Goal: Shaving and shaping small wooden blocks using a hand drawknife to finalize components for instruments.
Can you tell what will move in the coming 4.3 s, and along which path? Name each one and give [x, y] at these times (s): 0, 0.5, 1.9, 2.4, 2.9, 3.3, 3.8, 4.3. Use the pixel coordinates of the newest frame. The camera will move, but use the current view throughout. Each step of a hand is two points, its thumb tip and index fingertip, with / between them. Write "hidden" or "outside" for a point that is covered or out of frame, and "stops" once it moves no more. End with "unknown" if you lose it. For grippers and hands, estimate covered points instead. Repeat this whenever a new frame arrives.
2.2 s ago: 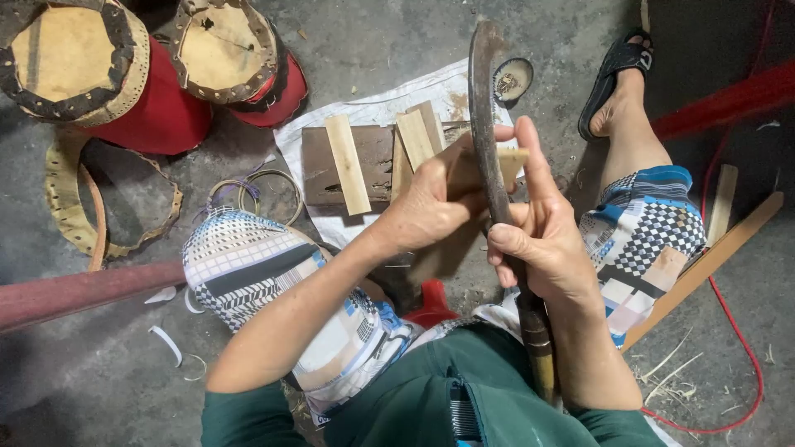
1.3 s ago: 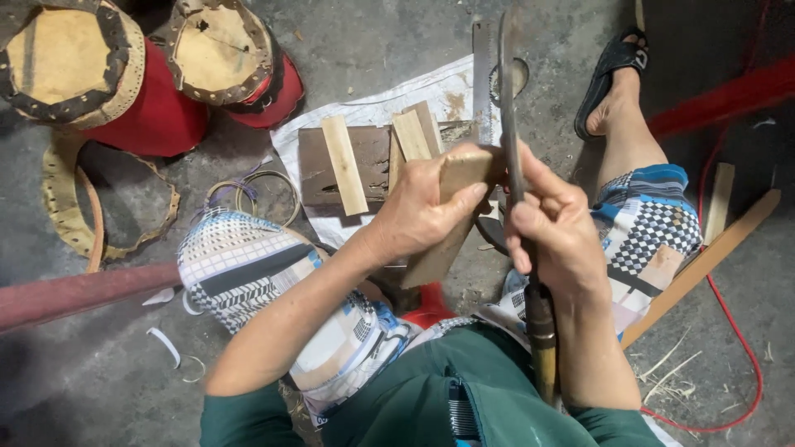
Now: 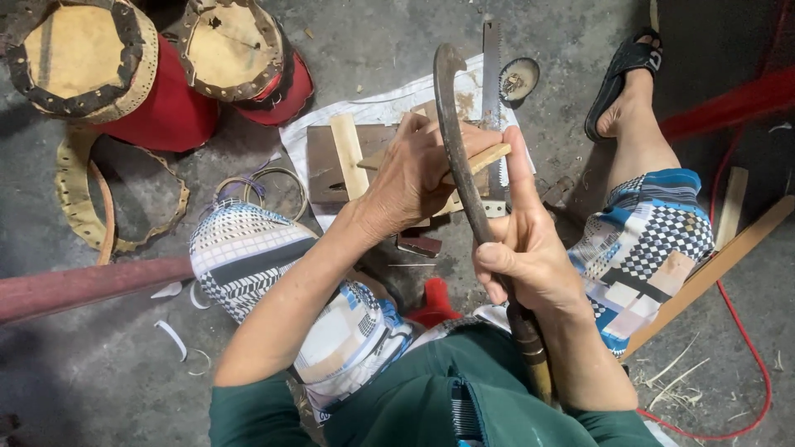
hooked knife with wooden handle: [482, 228] [503, 214] [551, 213] [535, 211] [533, 215] [559, 211] [537, 215] [500, 225]
wide tan wooden slat: [441, 168] [438, 161] [405, 78] [450, 105] [441, 137] [463, 130] [473, 150] [465, 154]
left hand: [486, 161]/[503, 146] [496, 182]/[485, 159] [308, 62]/[319, 51] [366, 90]/[341, 91] [474, 163]/[470, 99] [471, 153]/[485, 96] [455, 154]/[488, 142] [481, 169]/[477, 145]
right hand: [472, 257]/[512, 136] [492, 230]/[519, 136] [556, 182]/[522, 128] [531, 189]/[508, 132] [538, 212]/[507, 166] [568, 218]/[539, 122] [540, 239]/[528, 135] [491, 249]/[517, 141]

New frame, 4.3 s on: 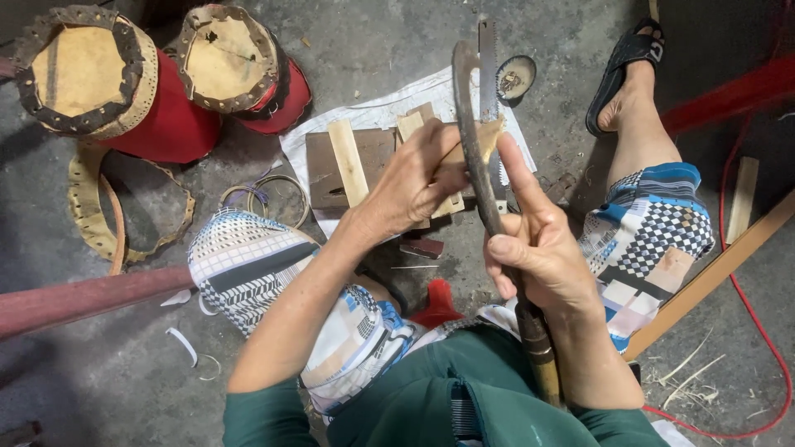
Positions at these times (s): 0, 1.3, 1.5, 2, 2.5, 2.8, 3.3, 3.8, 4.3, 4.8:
hooked knife with wooden handle: [493, 226] [471, 230] [471, 228] [512, 211] [474, 227] [512, 209] [477, 230] [486, 228] [484, 221] [514, 210]
wide tan wooden slat: [457, 155] [469, 163] [471, 166] [462, 186] [402, 151] [420, 166] [439, 174] [445, 175] [453, 185] [462, 183]
left hand: [472, 170]/[470, 145] [494, 181]/[506, 152] [492, 183]/[504, 154] [476, 173]/[491, 169] [474, 160]/[487, 139] [479, 169]/[486, 168] [465, 177]/[494, 150] [483, 168]/[500, 154] [482, 174]/[498, 153] [480, 174]/[499, 155]
right hand: [484, 251]/[508, 141] [454, 246]/[500, 139] [457, 246]/[504, 139] [498, 211]/[510, 146] [462, 248]/[496, 142] [501, 208]/[513, 142] [465, 252]/[501, 144] [474, 246]/[506, 145] [471, 238]/[500, 150] [505, 225]/[524, 138]

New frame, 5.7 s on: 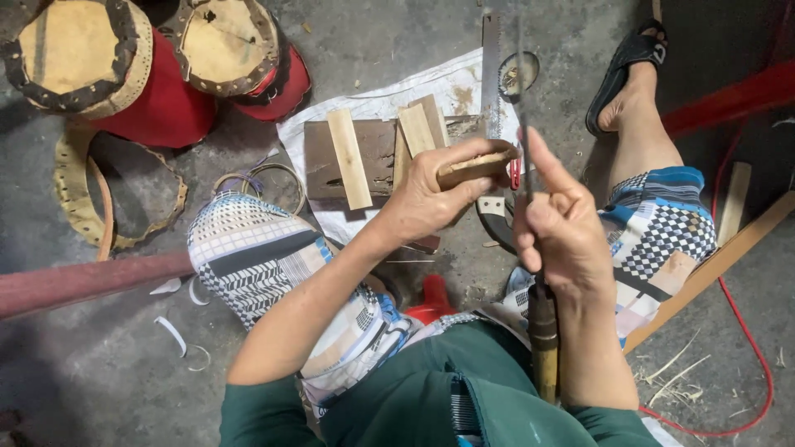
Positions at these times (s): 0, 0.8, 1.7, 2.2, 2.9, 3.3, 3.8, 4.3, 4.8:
hooked knife with wooden handle: [530, 209] [501, 213] [556, 203] [584, 206] [580, 220] [587, 224] [591, 225] [519, 211] [515, 222]
wide tan wooden slat: [470, 171] [454, 215] [415, 141] [456, 159] stops
narrow pale wooden slat: [349, 159] [349, 159] [349, 159] [349, 159] [393, 137] hidden [526, 140] [500, 155] [533, 164]
left hand: [494, 182]/[514, 149] [472, 191]/[485, 191] [439, 92]/[436, 57] [408, 96]/[372, 97] [359, 126]/[345, 118] [454, 62]/[449, 43] [512, 139]/[525, 131] [502, 166]/[526, 151] [530, 172]/[519, 186]
right hand: [527, 209]/[531, 135] [487, 213]/[504, 145] [553, 183]/[567, 116] [581, 175]/[578, 128] [580, 174]/[568, 139] [595, 165]/[562, 146] [585, 220]/[569, 153] [517, 247]/[557, 125] [516, 260]/[556, 138]

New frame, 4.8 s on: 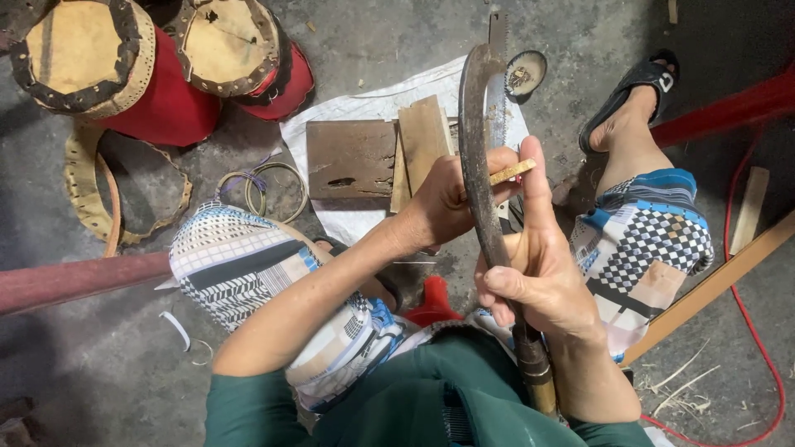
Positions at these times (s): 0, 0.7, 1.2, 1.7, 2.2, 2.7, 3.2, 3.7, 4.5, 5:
hooked knife with wooden handle: [489, 233] [493, 229] [543, 231] [484, 242] [535, 226] [530, 231] [491, 243] [488, 241] [496, 236] [491, 236]
narrow pale wooden slat: [497, 178] [500, 180] [483, 202] [426, 158] [423, 161] [485, 173] [495, 181] [498, 189] [471, 189] [462, 195]
left hand: [512, 181]/[499, 194] [489, 195]/[511, 179] [507, 193]/[522, 189] [454, 155]/[507, 156] [492, 205]/[488, 132] [490, 179]/[497, 171] [490, 188]/[514, 159] [488, 198]/[507, 166] [497, 191]/[516, 162] [497, 209]/[512, 168]
right hand: [486, 274]/[536, 146] [486, 254]/[517, 151] [543, 253]/[534, 151] [485, 280]/[514, 157] [535, 259]/[531, 155] [531, 259]/[531, 144] [487, 268]/[525, 152] [485, 274]/[527, 157] [489, 265]/[534, 149] [484, 261]/[519, 159]

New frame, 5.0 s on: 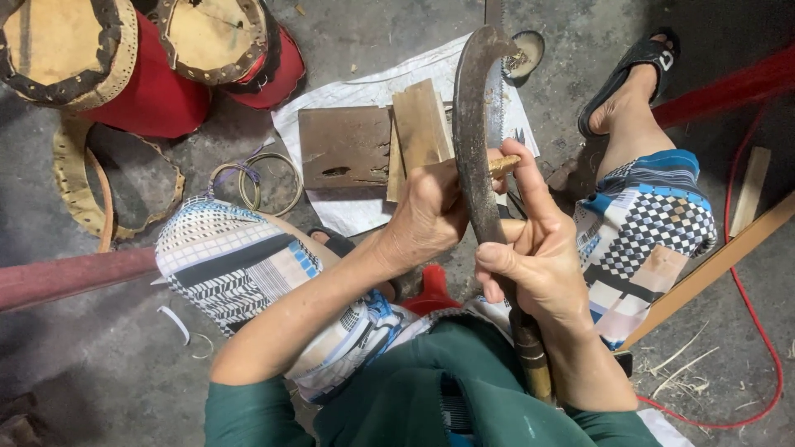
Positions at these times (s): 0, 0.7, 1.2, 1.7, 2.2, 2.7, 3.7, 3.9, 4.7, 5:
hooked knife with wooden handle: [486, 221] [489, 222] [492, 219] [493, 226] [513, 210] [505, 215] [524, 214] [530, 215] [486, 232] [473, 233]
narrow pale wooden slat: [450, 176] [451, 215] [449, 222] [434, 162] [422, 169] [418, 169] [437, 121] [450, 129] [458, 169] [467, 174]
left hand: [493, 193]/[507, 150] [494, 195]/[519, 195] [495, 198]/[524, 186] [463, 166]/[473, 172] [480, 179]/[491, 174] [473, 174]/[482, 179] [360, 90]/[317, 79] [456, 143]/[416, 73] [477, 188]/[478, 195] [491, 200]/[495, 206]
right hand: [478, 248]/[515, 141] [475, 254]/[517, 143] [478, 246]/[508, 155] [488, 257]/[515, 136] [504, 228]/[520, 153] [493, 235]/[518, 151] [521, 232]/[506, 149] [527, 230]/[517, 148] [488, 270]/[506, 143] [459, 265]/[508, 145]

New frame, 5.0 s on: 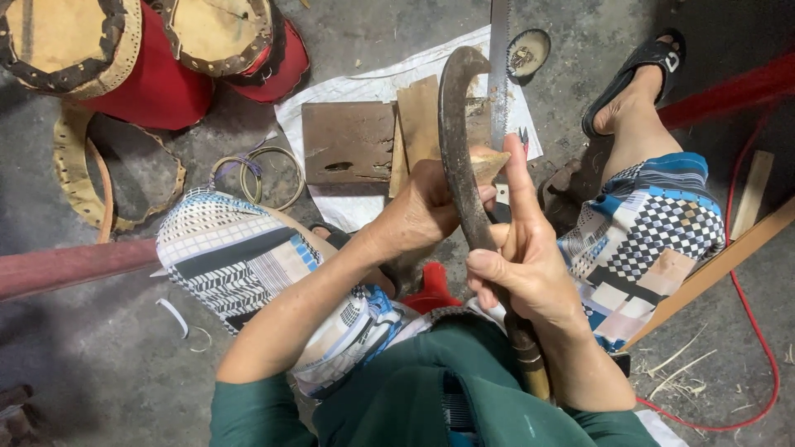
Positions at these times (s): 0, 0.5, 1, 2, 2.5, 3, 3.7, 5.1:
hooked knife with wooden handle: [477, 231] [521, 204] [473, 234] [477, 232] [504, 211] [505, 209] [531, 209] [478, 227]
narrow pale wooden slat: [472, 171] [476, 203] [421, 148] [445, 172] [455, 173] [453, 192] [455, 178] [479, 171]
left hand: [496, 198]/[500, 204] [488, 208]/[501, 210] [460, 149]/[485, 146] [462, 174]/[478, 183] [488, 162]/[488, 177] [482, 182]/[498, 174] [479, 176]/[511, 156] [505, 202]/[516, 175]
right hand: [462, 263]/[513, 143] [510, 216]/[525, 152] [465, 271]/[504, 146] [470, 269]/[508, 147] [500, 248]/[513, 151] [494, 228]/[513, 158] [532, 210]/[539, 148] [463, 252]/[510, 150]

